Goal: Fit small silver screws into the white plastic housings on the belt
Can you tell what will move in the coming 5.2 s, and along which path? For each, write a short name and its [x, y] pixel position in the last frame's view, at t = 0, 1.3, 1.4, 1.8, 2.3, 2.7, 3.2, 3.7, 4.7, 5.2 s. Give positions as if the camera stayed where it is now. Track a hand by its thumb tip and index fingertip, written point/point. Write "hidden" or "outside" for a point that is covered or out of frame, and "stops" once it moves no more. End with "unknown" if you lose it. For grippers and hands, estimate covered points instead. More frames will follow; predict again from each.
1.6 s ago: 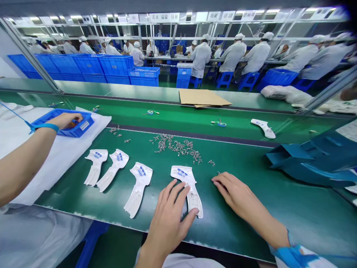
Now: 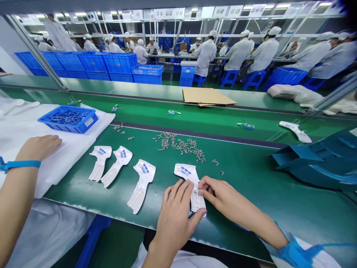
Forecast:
white plastic housing: [193, 184] [317, 123] stops
white plastic housing: [142, 183] [151, 179] [159, 179] [184, 180] [197, 185] stops
small silver screw: [222, 173] [222, 173] [223, 173] [217, 172] [206, 162] [204, 164] [207, 164] [208, 164] [213, 159] [212, 161]
left hand: [201, 209]/[195, 185] [149, 197]/[152, 184] [158, 199]/[162, 184] [188, 201]/[193, 190] [203, 165]/[207, 164] [202, 164]/[204, 166] [206, 163]/[206, 168] [208, 166]/[207, 173] [213, 166]/[209, 160] [211, 161]/[210, 165]
right hand: [200, 189]/[201, 193] [223, 153]/[219, 153] [226, 172]/[221, 169] [220, 171]/[218, 175] [208, 162]/[206, 165] [205, 166]/[206, 166] [209, 165]/[208, 167] [210, 165]/[208, 166] [218, 160]/[216, 162] [215, 163]/[214, 165]

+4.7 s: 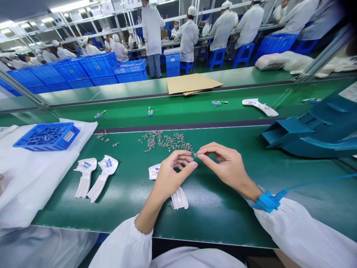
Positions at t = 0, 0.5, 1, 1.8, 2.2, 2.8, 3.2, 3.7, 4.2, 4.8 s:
white plastic housing: [175, 191] [175, 191] [175, 191] [175, 191] [175, 191] [163, 175] [163, 178] [163, 178] [165, 181] [165, 181]
small silver screw: [195, 155] [194, 158] [193, 157] [192, 161] [226, 136] hidden hidden hidden hidden hidden
left hand: [195, 163]/[193, 156] [192, 159]/[193, 161] [191, 160]/[194, 161] [191, 161]/[193, 163] [194, 170]/[198, 160] [174, 188]/[178, 183] [174, 191]/[180, 189] [172, 191]/[180, 186] [178, 198]/[182, 196] [161, 208]/[165, 202]
right hand: [199, 156]/[198, 157] [197, 159]/[197, 161] [195, 159]/[194, 156] [197, 162]/[196, 161] [240, 137]/[232, 135] [339, 94]/[313, 96] [206, 155]/[202, 157] [220, 159]/[219, 165] [178, 185]/[177, 188] [191, 194]/[184, 193]

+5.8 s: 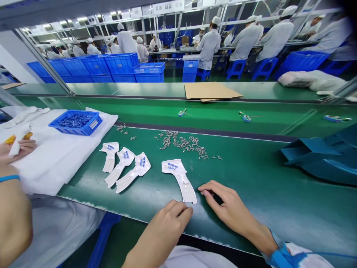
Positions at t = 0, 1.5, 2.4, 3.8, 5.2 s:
left hand: [170, 218]/[194, 212] [188, 198]/[182, 178] [189, 200]/[182, 179] stops
right hand: [204, 192]/[198, 194] [187, 184]/[191, 191] [191, 171]/[190, 174] [188, 183]/[186, 186] [188, 184]/[189, 179]

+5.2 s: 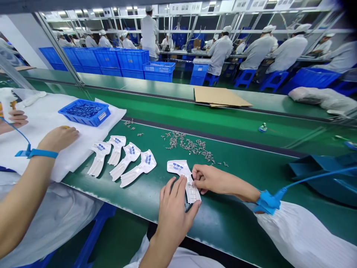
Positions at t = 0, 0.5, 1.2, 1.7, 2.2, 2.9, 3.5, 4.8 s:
white plastic housing: [186, 176] [191, 175] [239, 121] stops
white plastic housing: [142, 167] [142, 167] [176, 182] [199, 185] [198, 184] [203, 184] [199, 184] [199, 184]
left hand: [195, 201]/[187, 179] [190, 200]/[188, 176] [177, 201]/[178, 187] [196, 206]/[196, 188] [197, 207]/[196, 191] [203, 200]/[212, 197] [197, 200]/[197, 186] [201, 206]/[197, 186]
right hand: [193, 186]/[195, 181] [190, 181]/[190, 183] [225, 153]/[222, 150] [221, 164]/[218, 162] [229, 168]/[223, 170] [208, 192]/[210, 193] [201, 188]/[202, 197] [217, 169]/[213, 172]

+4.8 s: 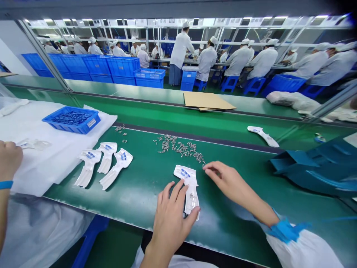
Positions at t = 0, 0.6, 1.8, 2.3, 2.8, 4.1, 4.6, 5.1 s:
white plastic housing: [191, 186] [191, 186] [190, 184] [190, 174] [217, 125] [247, 128] stops
white plastic housing: [118, 167] [118, 167] [118, 167] [118, 167] [120, 167] [188, 191] [187, 189] [188, 188]
left hand: [194, 208]/[190, 189] [192, 206]/[189, 188] [192, 206]/[189, 187] [186, 199]/[186, 180] [123, 183]/[121, 173] [185, 209]/[186, 190] [192, 216]/[187, 190] [189, 213]/[187, 190]
right hand: [207, 170]/[204, 173] [204, 166]/[200, 168] [196, 195]/[198, 194] [187, 184]/[191, 180] [221, 132]/[219, 130] [219, 184]/[212, 185] [191, 198]/[186, 197] [191, 199]/[186, 201]

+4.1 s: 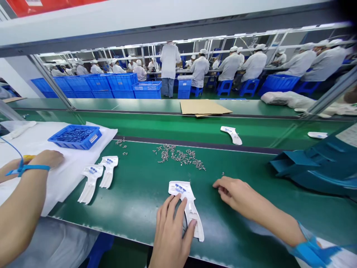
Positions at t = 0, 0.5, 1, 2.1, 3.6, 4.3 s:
left hand: [188, 220]/[188, 199] [196, 227]/[189, 200] stops
right hand: [221, 191]/[214, 193] [193, 208]/[188, 207] [193, 208]/[188, 211] [226, 176]/[222, 176] [199, 212]/[201, 218] [196, 209]/[198, 209]

